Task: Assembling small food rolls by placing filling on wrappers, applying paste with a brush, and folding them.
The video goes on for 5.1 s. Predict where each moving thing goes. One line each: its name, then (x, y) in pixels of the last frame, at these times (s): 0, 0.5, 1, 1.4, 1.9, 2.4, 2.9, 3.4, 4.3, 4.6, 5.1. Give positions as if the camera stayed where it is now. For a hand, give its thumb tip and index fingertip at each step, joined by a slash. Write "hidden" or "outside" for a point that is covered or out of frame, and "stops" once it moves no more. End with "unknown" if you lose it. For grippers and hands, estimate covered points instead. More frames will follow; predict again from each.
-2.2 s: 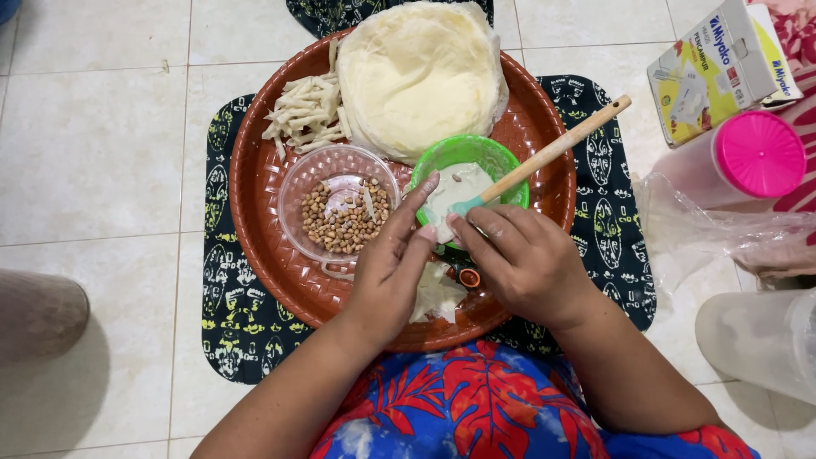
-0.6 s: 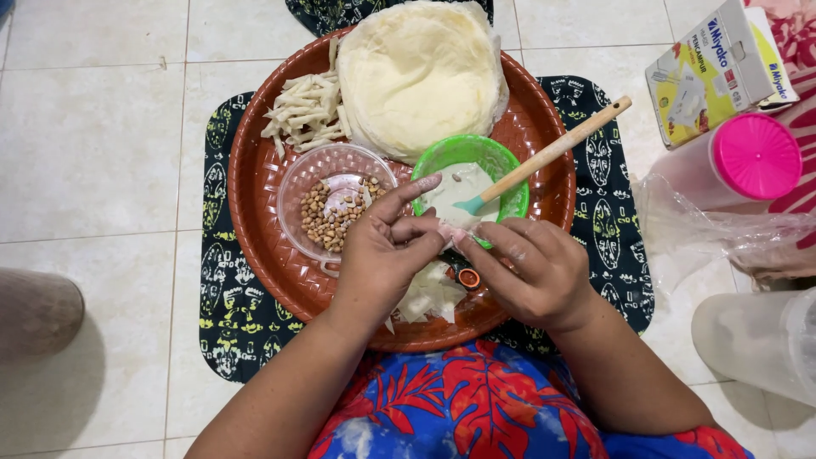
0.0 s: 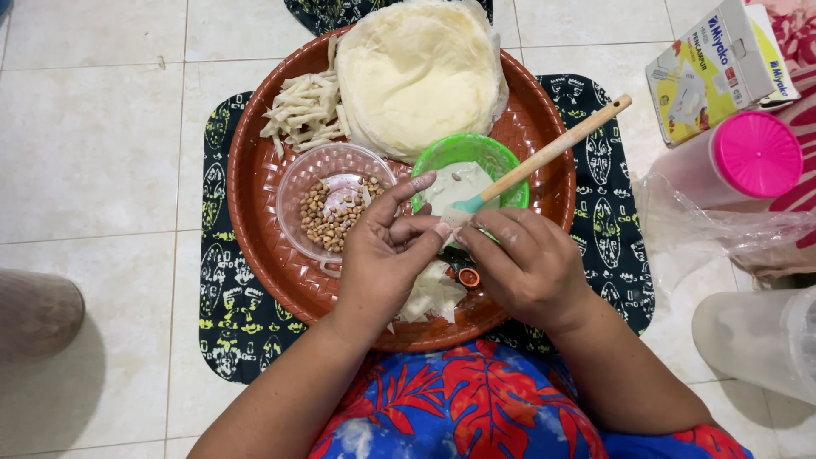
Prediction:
wooden-handled teal silicone brush: (543, 154) (543, 154) (543, 154) (543, 154) (543, 154) (543, 154) (543, 154) (545, 161) (624, 228) (645, 222) (607, 227)
small pale pastry wrapper piece: (454, 223) (457, 225) (454, 232) (456, 229) (456, 230) (453, 216) (445, 200) (453, 194) (456, 197) (452, 196) (447, 192)
left hand: (443, 237)/(431, 180) (448, 247)/(433, 186) (444, 247)/(426, 177) (451, 249)/(434, 181) (458, 244)/(439, 189) (454, 235)/(425, 178) (447, 218)/(417, 164) (457, 206)/(430, 150) (445, 208)/(443, 164) (444, 206)/(443, 163) (440, 208)/(430, 160)
right hand: (472, 233)/(464, 227) (465, 228)/(467, 227) (459, 234)/(463, 226) (465, 234)/(470, 224) (465, 237)/(468, 230) (465, 233)/(460, 220) (537, 175)/(595, 130) (532, 161)/(553, 127) (614, 230)/(650, 214) (660, 229)/(691, 209) (594, 232)/(626, 211)

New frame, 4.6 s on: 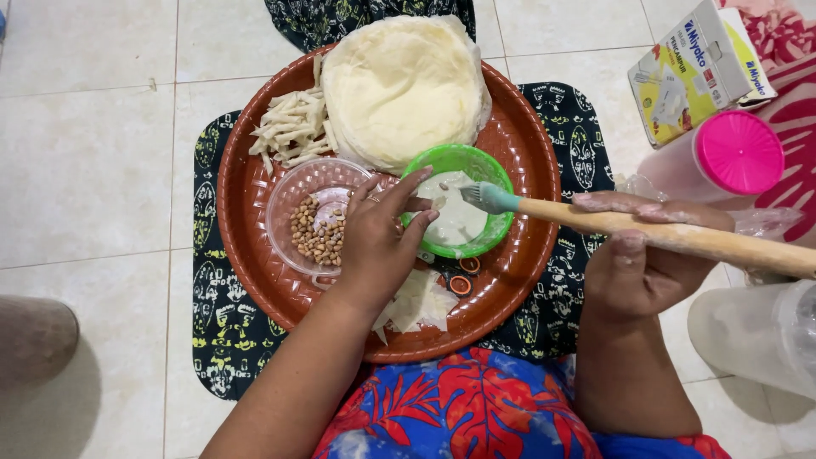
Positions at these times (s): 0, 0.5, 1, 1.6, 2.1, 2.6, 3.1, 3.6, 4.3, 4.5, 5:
wooden-handled teal silicone brush: (618, 224) (585, 230) (526, 165) (515, 164) (508, 164) stops
small pale pastry wrapper piece: (439, 204) (433, 200) (429, 200) (425, 199) (424, 200) (426, 199) (429, 204) (427, 209) (410, 198) (408, 199) (412, 211)
left hand: (431, 214)/(428, 172) (427, 216)/(415, 169) (425, 209)/(400, 159) (420, 210)/(395, 157) (418, 212)/(393, 158) (419, 214)/(394, 158) (424, 215)/(397, 156) (432, 223)/(401, 159) (421, 216)/(399, 164) (421, 215)/(401, 167) (427, 225)/(404, 170)
right hand: (636, 230)/(665, 210) (575, 234)/(604, 214) (524, 154)/(531, 139) (520, 162)/(546, 127) (469, 188)/(459, 178) (438, 198)/(435, 189) (434, 204)/(437, 198) (432, 211)/(428, 207) (448, 205)/(431, 184) (421, 235)/(433, 190) (432, 225)/(443, 176)

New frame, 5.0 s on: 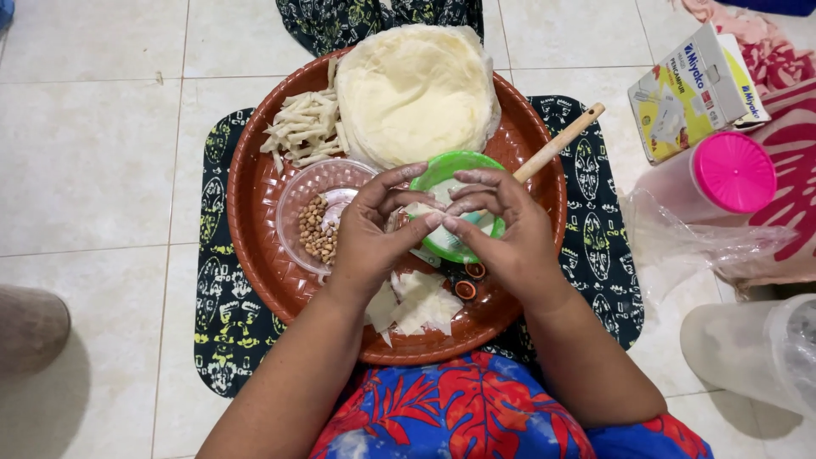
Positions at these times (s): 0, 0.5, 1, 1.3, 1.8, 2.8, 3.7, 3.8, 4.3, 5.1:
small pale pastry wrapper piece: (426, 212) (446, 213) (447, 217) (379, 163) (290, 92) hidden hidden hidden hidden hidden
small pale pastry wrapper piece: hidden hidden hidden hidden hidden (394, 289) (410, 288) (410, 293) stops
left hand: (441, 226)/(420, 171) (446, 223)/(425, 170) (449, 226)/(429, 172) (384, 188)/(362, 149) (281, 96)/(274, 66) (387, 258)/(392, 248) (397, 295)/(396, 266) (396, 295)/(400, 281) (410, 303)/(412, 296) (406, 308)/(414, 296)
right hand: (445, 226)/(458, 179) (463, 218)/(477, 165) (456, 219)/(466, 175) (508, 195)/(519, 160) (490, 229)/(494, 202) (413, 290)/(403, 273) (422, 301)/(417, 256) (425, 294)/(418, 253) (416, 246)/(407, 230) (350, 208)/(353, 208)

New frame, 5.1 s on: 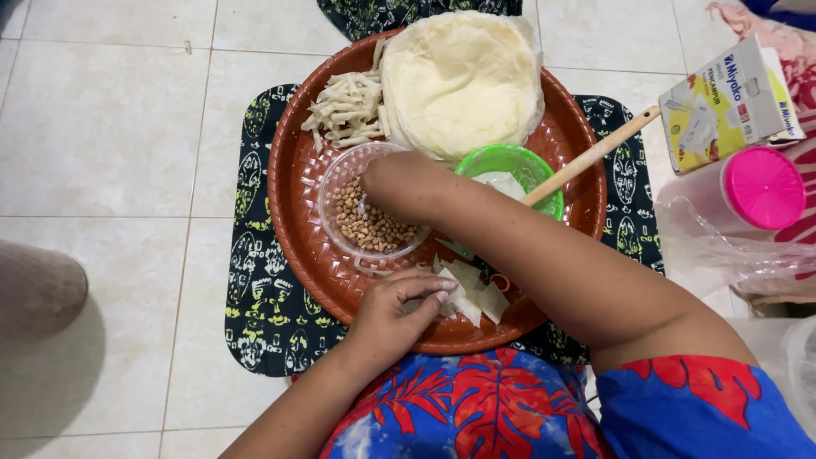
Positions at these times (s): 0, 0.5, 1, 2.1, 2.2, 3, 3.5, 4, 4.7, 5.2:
small pale pastry wrapper piece: (446, 286) (449, 278) (470, 244) (476, 256) (479, 255) (480, 260) (483, 258) (490, 255) (481, 254) (484, 262)
left hand: (445, 299)/(453, 288) (441, 286)/(448, 273) (451, 230)/(467, 227) (469, 261)/(474, 237) (473, 265)/(478, 238) (470, 269)/(473, 240) (472, 269)/(476, 229) (481, 268)/(476, 214) (471, 264)/(461, 209) (470, 276)/(461, 211)
right hand: (385, 195)/(387, 196) (432, 183)/(419, 180) (490, 252)/(490, 245) (490, 262)/(493, 262) (489, 261)/(494, 262) (494, 267)/(494, 265) (493, 268)/(494, 267) (495, 261)/(494, 263) (491, 262)/(492, 256) (498, 266)/(492, 243)

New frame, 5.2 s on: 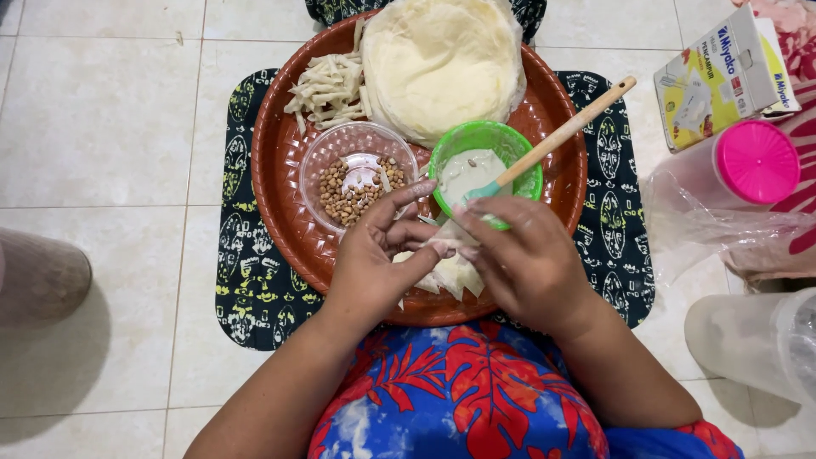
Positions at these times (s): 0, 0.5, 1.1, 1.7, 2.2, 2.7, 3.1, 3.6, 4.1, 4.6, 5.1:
wooden-handled teal silicone brush: (548, 144) (548, 144) (548, 144) (548, 144) (548, 144) (569, 147) (631, 175) (666, 203) (664, 210) (647, 203) (596, 163)
small pale pastry wrapper piece: (451, 238) (440, 243) (454, 225) (456, 194) (468, 181) (467, 183) (462, 180) stops
left hand: (440, 254)/(430, 187) (437, 257)/(414, 176) (452, 244)/(422, 181) (451, 209)/(411, 143) (461, 195)/(429, 130) (457, 189)/(428, 130) (455, 194)/(432, 133) (457, 200)/(455, 143) stops
right hand: (464, 241)/(456, 218) (451, 243)/(455, 238) (466, 227)/(468, 223) (558, 169)/(620, 138) (580, 154)/(616, 128) (574, 152)/(590, 119) (617, 186)/(638, 172) (639, 221)/(671, 203) (635, 225)/(668, 211) (624, 210)/(652, 200) (596, 156)/(603, 155)

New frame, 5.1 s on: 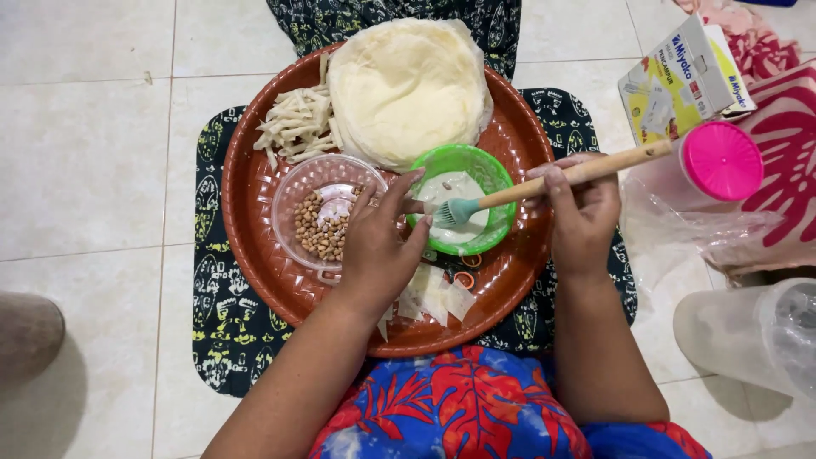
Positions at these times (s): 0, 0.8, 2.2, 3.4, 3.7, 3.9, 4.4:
wooden-handled teal silicone brush: (548, 184) (520, 174) stops
left hand: (426, 225)/(422, 173) (430, 224)/(404, 163) (441, 226)/(408, 163) (445, 225)/(411, 165) (447, 229)/(416, 169) (447, 233)/(419, 173) (434, 225)/(395, 160)
right hand: (557, 172)/(564, 171) (588, 166)/(647, 124) (445, 221)/(446, 215) (448, 232)/(431, 214) (450, 231)/(435, 217) (452, 228)/(437, 218) (465, 226)/(448, 212)

